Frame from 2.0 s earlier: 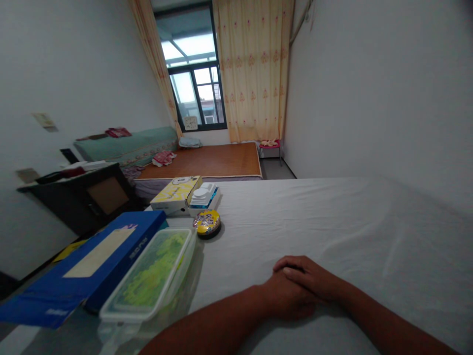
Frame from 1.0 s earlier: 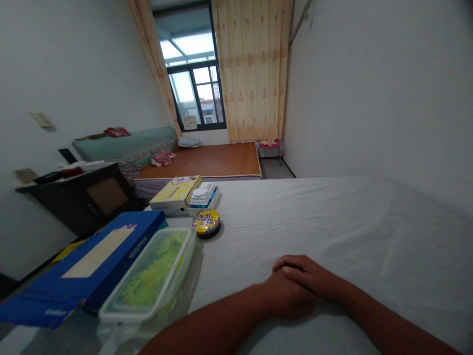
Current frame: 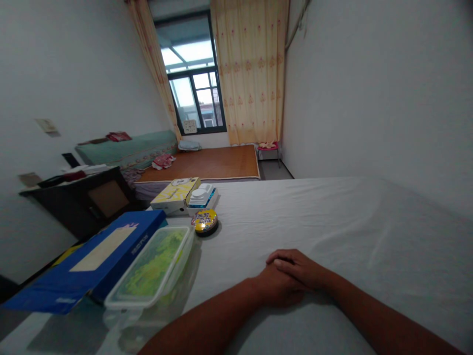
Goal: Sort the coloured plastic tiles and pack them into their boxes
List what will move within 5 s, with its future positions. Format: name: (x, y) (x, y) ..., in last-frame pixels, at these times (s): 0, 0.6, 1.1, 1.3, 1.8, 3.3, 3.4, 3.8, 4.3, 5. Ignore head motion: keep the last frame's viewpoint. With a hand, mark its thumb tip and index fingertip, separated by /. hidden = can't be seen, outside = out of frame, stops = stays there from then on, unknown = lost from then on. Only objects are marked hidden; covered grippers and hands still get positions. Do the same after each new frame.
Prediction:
clear plastic container: (155, 281) (155, 281) (155, 281) (155, 281) (155, 281) (170, 252) (169, 251) (172, 243) (173, 231) (178, 221)
clear plastic container lid: (153, 263) (153, 263) (153, 263) (153, 263) (153, 263) (245, 229) stops
bunch of green plastic tiles: (154, 267) (154, 267) (154, 267) (154, 267) (154, 267) (170, 249) (169, 249) (173, 239) (175, 228) (193, 229)
left hand: (300, 294)/(311, 289) (271, 292)/(279, 290) (231, 276)/(239, 270) (217, 286)/(227, 278) (121, 321)/(131, 300) (176, 272)/(145, 258) (178, 271)/(143, 259) (182, 260)/(164, 247) (183, 249)/(171, 237) (176, 254)/(195, 244)
right hand: (275, 264)/(268, 267) (277, 254)/(274, 265) (276, 254)/(275, 265) (271, 261)/(272, 264) (192, 258)/(196, 242) (259, 227)/(259, 226) stops

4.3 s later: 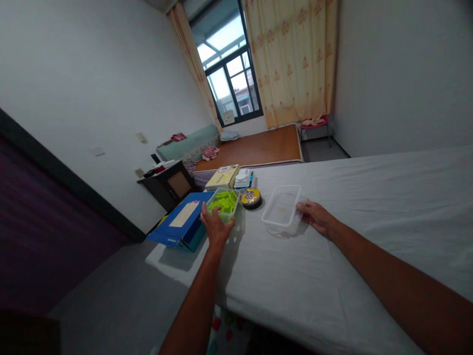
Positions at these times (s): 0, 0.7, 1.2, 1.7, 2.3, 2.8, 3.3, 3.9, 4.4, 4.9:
clear plastic container: (222, 205) (225, 198) (219, 188) (252, 182) (306, 190) (299, 193) (297, 185) (294, 185) (282, 176) (271, 174)
clear plastic container lid: (282, 206) (281, 206) (282, 206) (316, 179) (310, 178) (298, 184) (296, 180) (293, 179) (281, 171) (271, 169)
bunch of green plastic tiles: (223, 203) (236, 204) (232, 220) stops
left hand: (231, 218)/(221, 209) (226, 221)/(239, 216) (217, 213)/(237, 206) (254, 200)/(250, 183) (283, 205)/(277, 187) (275, 208)/(278, 196) (283, 217)/(293, 211) (289, 222)/(296, 220) (289, 219)/(296, 220) (287, 217)/(295, 217)
right hand: (295, 207)/(296, 206) (295, 207)/(295, 206) (295, 206)/(296, 206) (329, 185)/(333, 184) (328, 184)/(327, 181) (313, 184)/(317, 181) (296, 203)/(304, 182) (297, 200)/(299, 182) (285, 188)/(280, 174) (257, 197)/(250, 183)

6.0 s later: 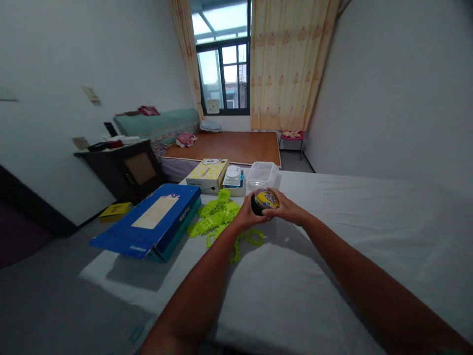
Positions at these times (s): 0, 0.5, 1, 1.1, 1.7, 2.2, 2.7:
yellow patterned round tin lid: (267, 199) (281, 202) (283, 202) (283, 201) (275, 201) (280, 198) (288, 181)
black round tin base: (259, 205) (217, 200) (207, 193) (210, 194) (269, 204) (275, 204) (287, 187)
bunch of white plastic tiles: hidden (239, 209) (229, 207) stops
left hand: (270, 219)/(259, 192) (218, 213)/(219, 187) (200, 207)/(212, 184) (206, 210)/(216, 186) (275, 218)/(268, 189) (271, 224)/(266, 194) (248, 210)/(254, 202)
right hand: (263, 211)/(267, 188) (274, 211)/(284, 195) (276, 211)/(286, 196) (276, 208)/(285, 195) (273, 207)/(274, 193) (275, 204)/(280, 188) (280, 179)/(291, 170)

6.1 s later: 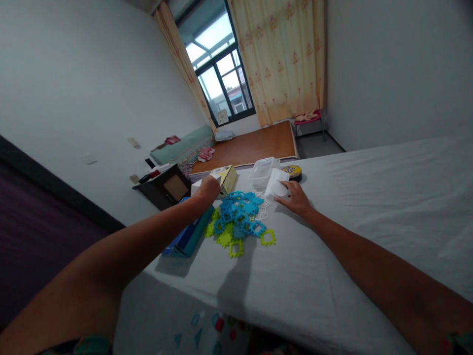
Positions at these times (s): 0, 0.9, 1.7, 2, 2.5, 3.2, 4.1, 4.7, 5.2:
small white cardboard box: (202, 188) (286, 218) (284, 211) (281, 205) (314, 171) (301, 170) (292, 173) (269, 184) (269, 184)
white moulded box insert: (277, 184) (286, 194) (286, 206) (285, 202) (317, 168) (301, 167) (291, 170) (270, 180) (270, 180)
dark blue shoebox lid: (181, 235) (181, 235) (181, 235) (181, 235) (181, 235) (181, 235) (181, 235) (184, 221) (169, 220)
left hand: (230, 191)/(222, 189) (258, 202)/(257, 209) (255, 207)/(257, 210) (254, 208)/(257, 209) (254, 209)/(258, 211) (255, 210)/(257, 215) (247, 206)/(251, 205) (161, 233)/(158, 239) (141, 233)/(144, 223)
right hand: (275, 198)/(279, 183) (287, 208)/(285, 190) (296, 227)/(292, 226) (297, 218)/(295, 217) (327, 177)/(325, 177) (311, 178)/(309, 177) (303, 178)/(298, 173) (258, 221)/(250, 221) (230, 239)/(226, 234)

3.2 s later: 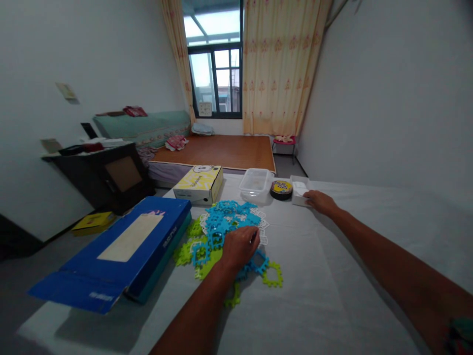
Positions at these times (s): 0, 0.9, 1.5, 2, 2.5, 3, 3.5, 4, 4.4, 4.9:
small white cardboard box: (301, 192) (296, 194) (311, 212) (311, 212) (311, 212) (311, 212) hidden hidden hidden hidden
white moulded box insert: (300, 188) (294, 190) (304, 205) (304, 205) (304, 205) hidden hidden hidden hidden hidden
dark blue shoebox lid: (129, 238) (129, 238) (138, 238) (115, 248) (211, 230) (279, 218) (309, 224) (321, 223) (319, 225) (317, 227)
teal shoebox base: (153, 270) (153, 270) (153, 270) (153, 270) (153, 270) (135, 258) (155, 235) (201, 203) (221, 191) (207, 183)
bunch of red plastic tiles: hidden hidden hidden hidden (73, 309) (135, 253) (164, 233) (230, 263) (245, 269) (246, 280)
left hand: (257, 234)/(257, 239) (253, 229)/(255, 227) (91, 256)/(80, 267) (42, 277)/(56, 244) (150, 298)/(157, 260) (92, 254)/(97, 246) (154, 203)/(154, 198) (231, 193)/(222, 193) (234, 187)/(227, 188) (218, 176)/(216, 181)
right hand: (308, 202)/(304, 200) (303, 201)/(296, 194) (266, 252)/(254, 250) (232, 283)/(223, 272) (238, 244)/(232, 222) (302, 241)/(292, 222) (333, 245)/(323, 229) (347, 246)/(333, 228) (345, 248)/(331, 229) (342, 249)/(329, 229)

